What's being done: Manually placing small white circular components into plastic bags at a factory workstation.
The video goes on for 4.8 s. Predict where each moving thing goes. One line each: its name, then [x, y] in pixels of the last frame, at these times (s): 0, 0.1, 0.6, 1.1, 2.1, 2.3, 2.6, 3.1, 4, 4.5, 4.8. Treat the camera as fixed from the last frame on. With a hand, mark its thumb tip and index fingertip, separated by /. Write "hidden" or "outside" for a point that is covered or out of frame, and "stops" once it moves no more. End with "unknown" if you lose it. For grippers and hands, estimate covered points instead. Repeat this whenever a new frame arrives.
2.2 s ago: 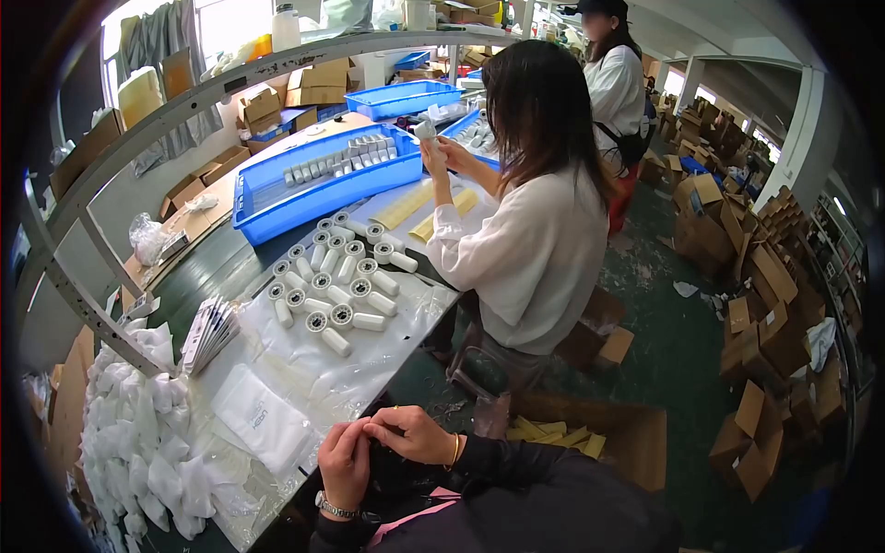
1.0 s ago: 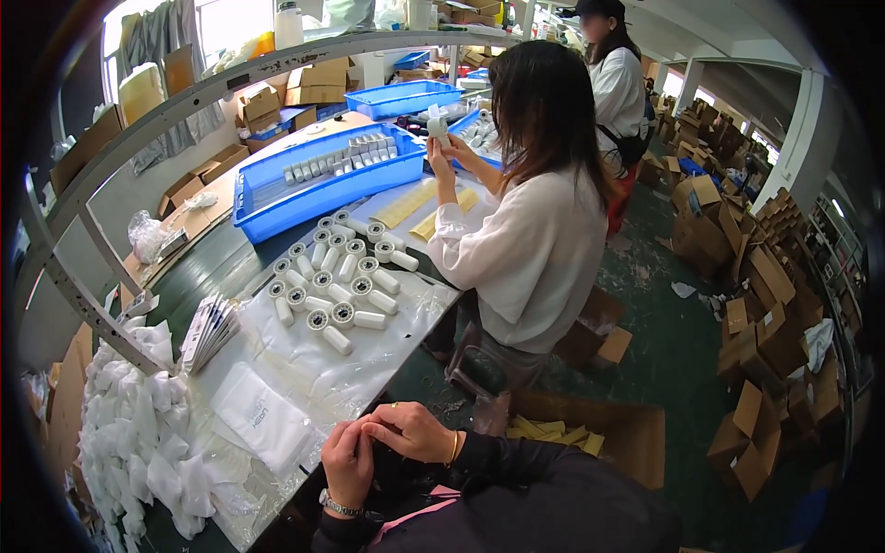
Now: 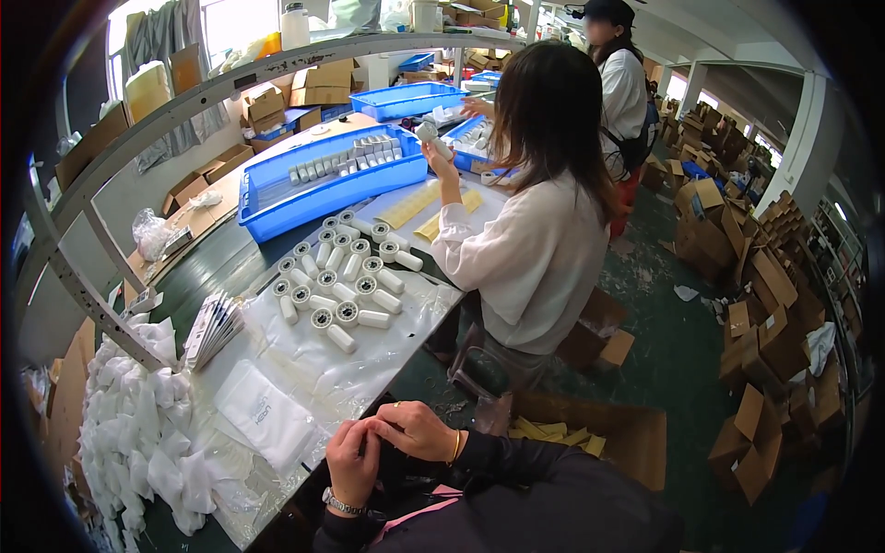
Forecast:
left hand: [373, 428]/[373, 422] [373, 427]/[373, 421] [431, 435]/[433, 428] [482, 400]/[485, 393] [476, 383]/[481, 387] [481, 393]/[486, 393] [481, 385]/[485, 382] [477, 377]/[486, 376] [478, 386]/[492, 381] [480, 388]/[496, 381] [476, 386]/[485, 389]
right hand: [374, 426]/[378, 424] [374, 426]/[378, 424] [382, 376]/[397, 380] [416, 389]/[426, 391] [445, 356]/[450, 364] [438, 368]/[446, 369] [422, 372]/[431, 369] [465, 350]/[464, 353] [461, 345]/[463, 337] [471, 335]/[472, 328] [424, 361]/[426, 339]

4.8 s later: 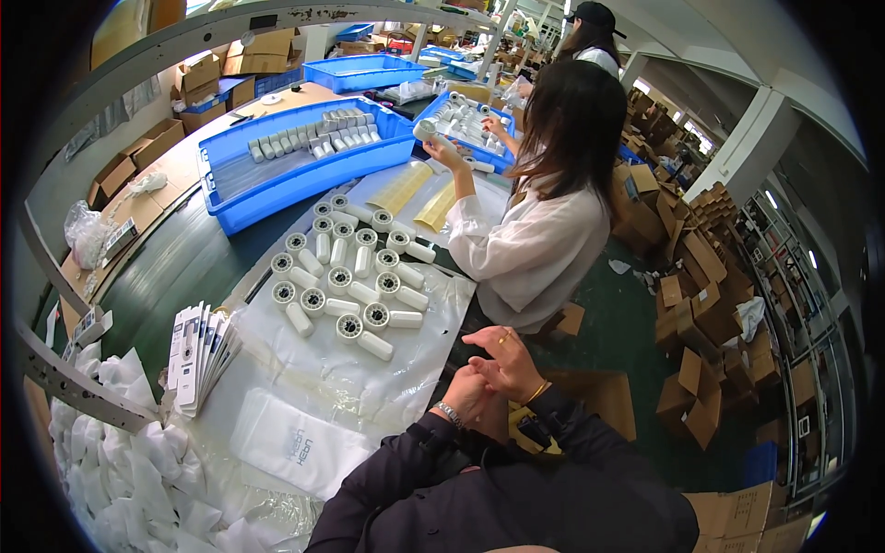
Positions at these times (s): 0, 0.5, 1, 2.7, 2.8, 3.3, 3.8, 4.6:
white round-headed plastic component: [364, 337] [364, 337] [364, 337] [364, 337] [364, 337] [364, 337] [364, 337] [354, 357]
left hand: [499, 371]/[507, 372] [487, 355]/[494, 351] [480, 355]/[489, 354] [488, 359]/[488, 351] [488, 359]/[488, 351] [486, 358]/[488, 350] [391, 393]/[396, 381] outside
right hand: [472, 357]/[471, 336] [496, 366]/[492, 349] [491, 363]/[492, 355] [491, 366]/[499, 362] [491, 366]/[499, 361] [493, 362]/[497, 351] [442, 336]/[439, 329] [361, 352]/[339, 338]

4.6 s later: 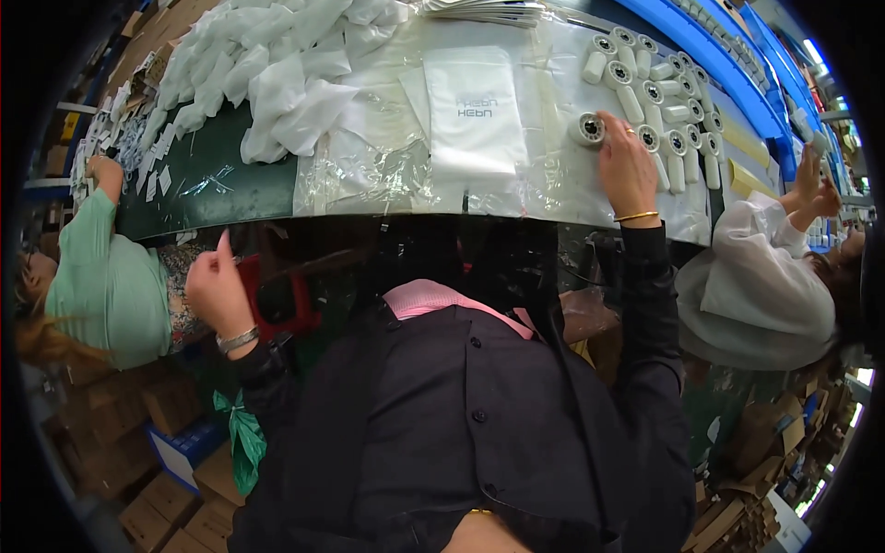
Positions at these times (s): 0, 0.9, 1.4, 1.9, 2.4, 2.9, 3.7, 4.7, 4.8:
white round-headed plastic component: [595, 134] [499, 160] [484, 194] [473, 179] [469, 169] [468, 166] [475, 147] stops
frosted plastic bag with logo: [473, 113] [471, 116] [473, 120] [471, 122] [473, 104] [470, 105] [451, 113] stops
left hand: [225, 237]/[223, 250] [459, 176]/[457, 163] [454, 157]/[452, 152] [442, 151]/[446, 146] [452, 155]/[452, 152] [449, 162]/[450, 158] stops
right hand: [601, 143]/[602, 114] [495, 197]/[526, 163] [486, 226]/[509, 193] [459, 200]/[484, 176] [456, 192]/[483, 173] [460, 192]/[479, 167] [469, 177]/[495, 144] [474, 176]/[488, 153] [475, 174]/[488, 152]

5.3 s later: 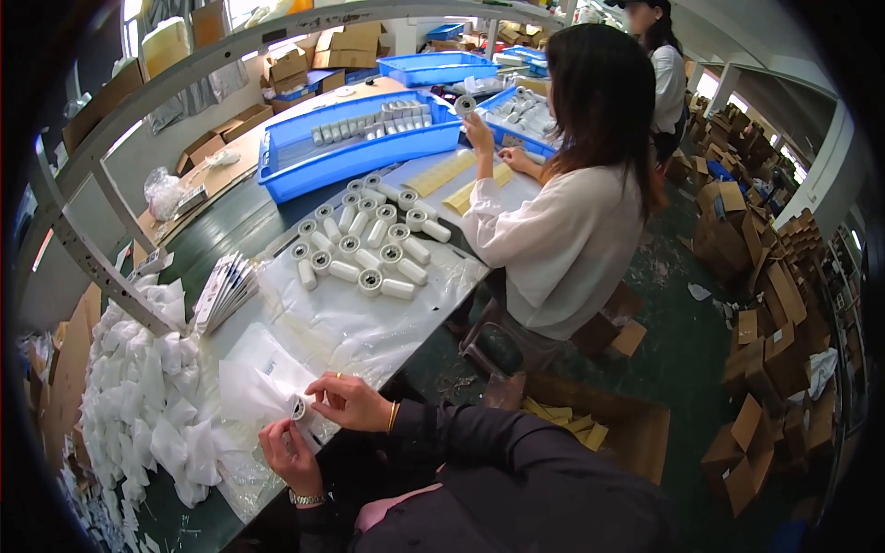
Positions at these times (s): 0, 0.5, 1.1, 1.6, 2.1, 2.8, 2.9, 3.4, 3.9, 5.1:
white round-headed plastic component: [288, 402] [284, 400] [287, 400] [280, 392] [274, 386] stops
frosted plastic bag with logo: [261, 393] [255, 395] [279, 392] [285, 388] [278, 384] [288, 399] [293, 402] [282, 392] stops
left hand: [290, 425]/[287, 421] [291, 419]/[279, 415] [291, 420]/[258, 399] [283, 426]/[257, 402] [287, 434]/[261, 414] [297, 444]/[281, 432] [295, 446]/[289, 439] [290, 434]/[306, 447] [294, 449]/[304, 459] [292, 446]/[304, 456]
right hand: [314, 408]/[309, 392] [325, 408]/[319, 388] [321, 414]/[327, 410] [331, 422]/[336, 414] [306, 421]/[289, 393] [326, 400]/[308, 377] [342, 415]/[326, 390] [307, 443]/[302, 436] [312, 461]/[314, 449] [307, 455]/[309, 446]

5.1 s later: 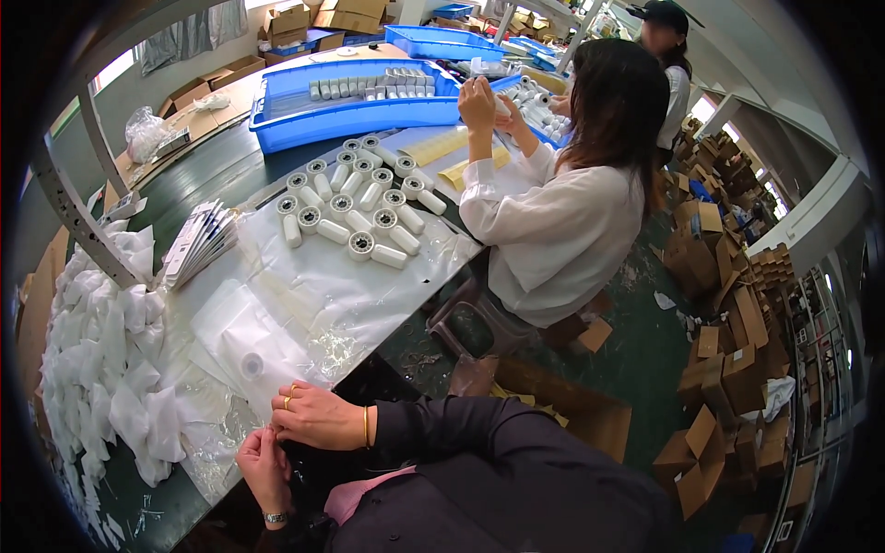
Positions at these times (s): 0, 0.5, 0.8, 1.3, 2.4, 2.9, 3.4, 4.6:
white round-headed plastic component: [245, 357] [251, 349] [244, 366] [247, 362] [242, 374] [250, 379] [257, 376] [250, 383]
frosted plastic bag with logo: [259, 365] [266, 359] [258, 374] [257, 367] [263, 392] [255, 377] stops
left hand: [264, 426]/[277, 437] [270, 413]/[285, 435] [269, 422]/[285, 438] [273, 422]/[288, 430] [250, 442]/[236, 425] [265, 419]/[259, 415] [243, 386]/[248, 402] [270, 383]/[234, 371]
right hand: [282, 437]/[284, 427] [299, 412]/[294, 409] [293, 423]/[288, 418] [287, 431]/[284, 422] [342, 377]/[327, 367] [303, 387]/[295, 377] [279, 357]/[300, 365] [287, 356]/[288, 344]

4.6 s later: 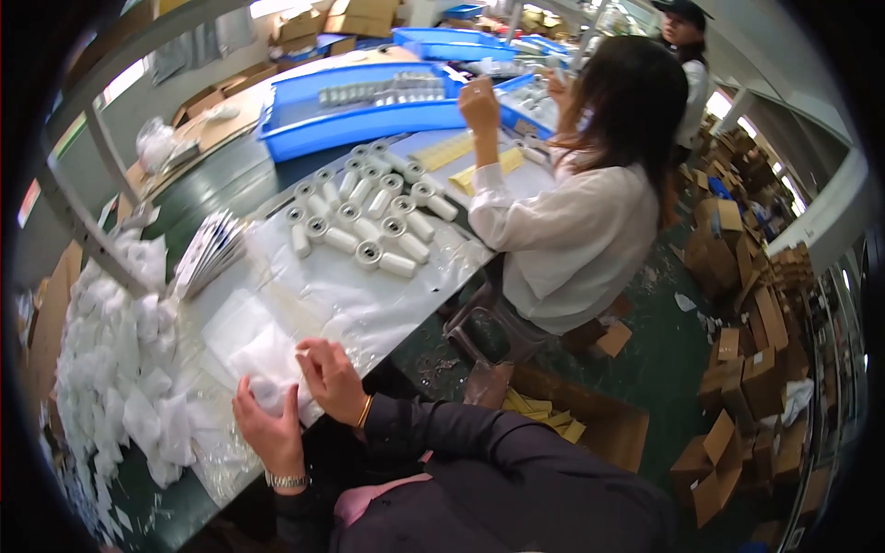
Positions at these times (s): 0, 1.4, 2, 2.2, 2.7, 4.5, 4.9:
white round-headed plastic component: [384, 259] [381, 252] [372, 296] [341, 321] [299, 386] [265, 356] [258, 354]
frosted plastic bag with logo: [268, 376] [155, 476] stops
frosted plastic bag with logo: hidden [266, 352] [266, 352] [266, 352] [268, 355] [285, 356] [287, 365]
left hand: [283, 385]/[247, 372] [166, 469]/[151, 477] [277, 405]/[271, 398] [280, 404]/[273, 398] [289, 390]/[284, 389] [282, 398]/[255, 368] [287, 408]/[261, 387]
right hand: [300, 359]/[302, 347] [369, 262]/[390, 246] [361, 317]/[379, 289] [352, 333]/[356, 304] [333, 406]/[326, 373] [342, 368]/[348, 361] [394, 339]/[397, 330]

